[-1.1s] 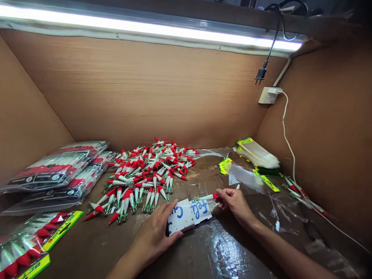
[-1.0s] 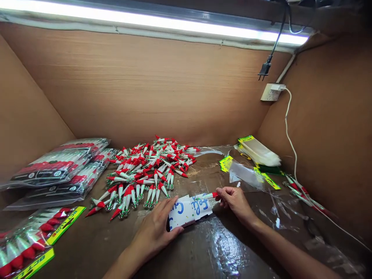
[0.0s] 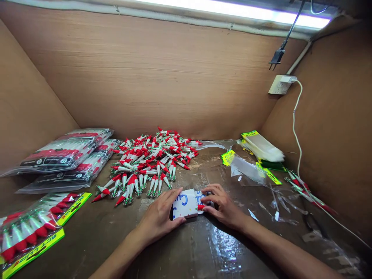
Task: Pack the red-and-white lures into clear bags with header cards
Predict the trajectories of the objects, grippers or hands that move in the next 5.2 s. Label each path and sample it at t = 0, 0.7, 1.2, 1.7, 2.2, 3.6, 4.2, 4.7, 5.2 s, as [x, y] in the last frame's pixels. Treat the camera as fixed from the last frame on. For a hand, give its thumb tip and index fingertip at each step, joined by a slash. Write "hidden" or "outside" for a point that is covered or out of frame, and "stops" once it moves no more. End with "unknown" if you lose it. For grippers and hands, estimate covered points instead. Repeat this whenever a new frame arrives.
red-and-white lure: hidden hidden hidden hidden [189, 134] [208, 191] [202, 202] [199, 206] [199, 207]
red-and-white lure: hidden hidden hidden hidden hidden [186, 180] [186, 180] [186, 180] [179, 183]
left hand: [181, 217]/[184, 189] [181, 223]/[185, 190] [184, 230]/[181, 190] [182, 226]/[180, 189] [182, 229]/[182, 191] [181, 221]/[186, 193] stops
right hand: [204, 208]/[200, 202] [199, 170]/[194, 171] [164, 128]/[164, 129] [156, 126]/[158, 124] [192, 132]/[194, 132] [215, 186]/[217, 199] [207, 202]/[205, 203] [203, 208]/[196, 207] [184, 181]/[177, 181]

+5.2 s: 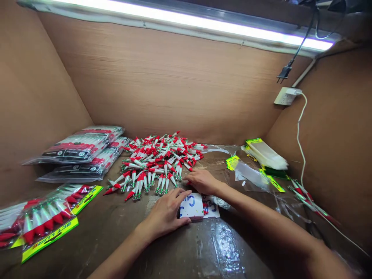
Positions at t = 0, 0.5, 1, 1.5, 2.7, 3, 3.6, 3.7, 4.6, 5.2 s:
red-and-white lure: [186, 182] [214, 176] [213, 185] [207, 196] [205, 203] stops
red-and-white lure: hidden hidden hidden hidden hidden hidden [196, 136] [204, 143] [215, 174] [211, 194]
red-and-white lure: hidden hidden hidden hidden hidden hidden [198, 140] [203, 146] [216, 161] [226, 171]
right hand: [191, 181]/[184, 180] [226, 177]/[224, 175] [224, 178]/[222, 184] [211, 198]/[207, 196] [174, 131]/[175, 129] [171, 132]/[173, 130] [204, 139]/[202, 135] [209, 146]/[207, 142] [223, 172]/[219, 176] [218, 189]/[218, 198]

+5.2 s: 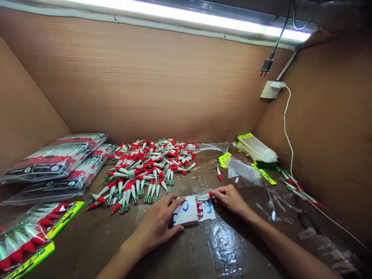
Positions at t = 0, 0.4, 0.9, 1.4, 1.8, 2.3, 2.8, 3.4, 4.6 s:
white card sleeve with blue writing: [192, 211] [191, 210] [192, 212] [191, 212] [192, 211] [192, 211] [192, 211] [192, 211] [186, 194]
red-and-white lure: [200, 217] [200, 217] [200, 217] [200, 217] [200, 217] [200, 217] [200, 217] [200, 217] [193, 202]
red-and-white lure: [200, 210] [200, 210] [200, 210] [200, 210] [200, 210] [200, 210] [200, 210] [200, 210] [192, 196]
red-and-white lure: [199, 205] [199, 205] [199, 205] [199, 205] [199, 205] [199, 205] [199, 205] [199, 205] [190, 191]
red-and-white lure: [205, 197] [199, 198] [199, 201] [199, 201] [199, 201] [199, 201] [199, 201] [199, 201] [189, 185]
red-and-white lure: [219, 172] [219, 172] [219, 172] [216, 171] [210, 170] [206, 177] [206, 174] [206, 181] [213, 186]
left hand: [180, 226]/[186, 199] [181, 226]/[186, 199] [181, 227]/[186, 199] [180, 227]/[186, 200] [179, 228]/[186, 200] [179, 227]/[185, 199] [180, 227]/[186, 199] [180, 227]/[186, 199] [176, 208]/[177, 183]
right hand: [211, 191]/[211, 200] [204, 200]/[200, 200] [212, 185]/[209, 183] [220, 175]/[223, 175] [220, 176]/[218, 174] [219, 183]/[216, 184] [217, 180]/[215, 179] [215, 179]/[213, 181] [218, 182]/[218, 181]

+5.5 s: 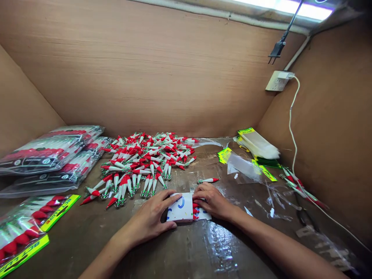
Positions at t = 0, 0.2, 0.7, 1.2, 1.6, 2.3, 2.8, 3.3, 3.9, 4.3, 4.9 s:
white card sleeve with blue writing: [185, 208] [186, 207] [184, 209] [184, 207] [187, 208] [185, 208] [185, 208] [185, 208] [189, 208] [186, 216] [186, 216]
clear bag with yellow header card: [239, 164] [239, 164] [239, 164] [239, 164] [239, 164] [239, 164] [239, 164] [239, 164] [237, 163] [236, 158] [149, 191]
red-and-white lure: [208, 181] [208, 181] [208, 181] [208, 181] [203, 182] [200, 193] [193, 195] stops
left hand: [172, 223]/[182, 196] [172, 224]/[182, 196] [172, 225]/[182, 196] [173, 223]/[182, 195] [173, 223]/[183, 197] [174, 226]/[182, 197] [175, 224]/[182, 196] [176, 225]/[184, 198] [182, 232]/[188, 198] [182, 217]/[180, 184] [167, 185]/[170, 180]
right hand: [195, 202]/[190, 202] [196, 201]/[191, 199] [195, 206]/[193, 204] [193, 200]/[189, 201] [203, 191]/[199, 186] [208, 193]/[206, 193] [197, 195]/[192, 189] [195, 194]/[189, 190] [238, 167]/[237, 169] [239, 158]/[238, 158] [198, 188]/[196, 179]

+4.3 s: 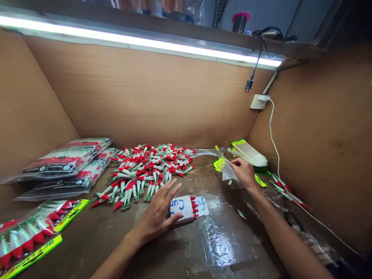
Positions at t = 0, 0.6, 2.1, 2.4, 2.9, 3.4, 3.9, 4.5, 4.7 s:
white card sleeve with blue writing: [188, 208] [188, 208] [188, 208] [188, 208] [188, 208] [182, 211] [204, 218] [210, 236] [203, 244]
clear bag with yellow header card: [228, 164] [158, 186] [154, 213] [149, 223] [143, 231] [145, 224] [147, 228] [152, 226] [152, 227]
left hand: [182, 214]/[181, 186] [171, 185]/[172, 183] [161, 215]/[149, 201] [178, 238]/[171, 211] [177, 244]/[174, 232] [160, 233]/[162, 236] [169, 235]/[174, 230] [179, 240]/[184, 227] [181, 244]/[186, 226]
right hand: [231, 165]/[230, 165] [195, 188]/[194, 182] [190, 204]/[186, 192] [188, 210]/[185, 193] [188, 217]/[171, 209] [185, 219]/[179, 196] [216, 230]/[198, 226] [223, 253]/[211, 215] [219, 269]/[203, 226]

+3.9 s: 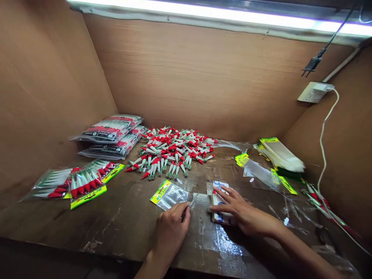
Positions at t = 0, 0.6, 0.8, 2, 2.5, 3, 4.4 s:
white card sleeve with blue writing: [221, 203] [225, 220] [218, 225] [209, 217] [212, 219] [217, 215] hidden
clear bag with yellow header card: [170, 197] [174, 198] [174, 198] [187, 194] [186, 191] [190, 188] hidden
left hand: [186, 208]/[191, 205] [195, 215]/[200, 206] [197, 218]/[203, 206] [206, 230]/[215, 211] [206, 237]/[213, 198] [212, 240]/[225, 198] unknown
right hand: [232, 218]/[214, 208] [236, 239]/[229, 203] [230, 251]/[221, 210] [216, 236]/[213, 201] [214, 240]/[214, 204] [215, 232]/[226, 193] [236, 211]/[246, 191]

